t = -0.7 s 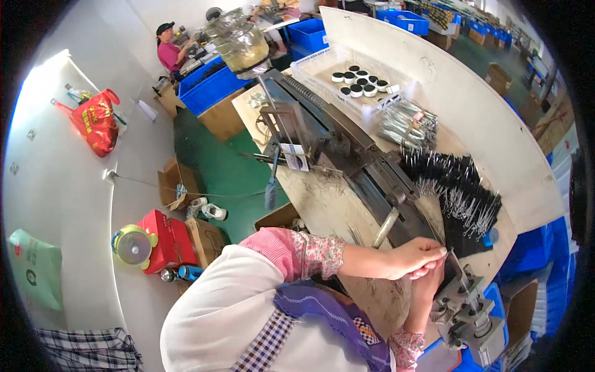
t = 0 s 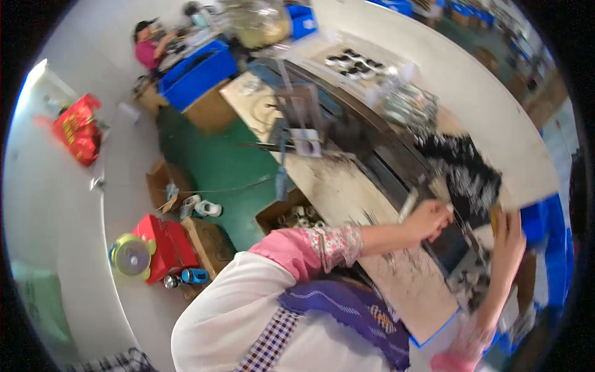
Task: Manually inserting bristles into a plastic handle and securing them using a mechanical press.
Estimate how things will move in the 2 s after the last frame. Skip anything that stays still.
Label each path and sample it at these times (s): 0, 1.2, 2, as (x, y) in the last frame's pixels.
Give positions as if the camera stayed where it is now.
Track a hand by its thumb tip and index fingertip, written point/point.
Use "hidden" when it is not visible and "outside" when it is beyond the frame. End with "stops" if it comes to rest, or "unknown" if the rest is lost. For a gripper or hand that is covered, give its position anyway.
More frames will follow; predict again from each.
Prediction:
flat brown and yellow hand tool: (496, 219) (445, 203) (436, 190)
tuft of beige bristles: (440, 190) (441, 177) (441, 177)
left hand: (447, 206)/(445, 218) (437, 185)/(449, 202) (410, 175)/(438, 192)
right hand: (497, 219)/(498, 214) (448, 194)/(442, 194) (448, 195)/(449, 192)

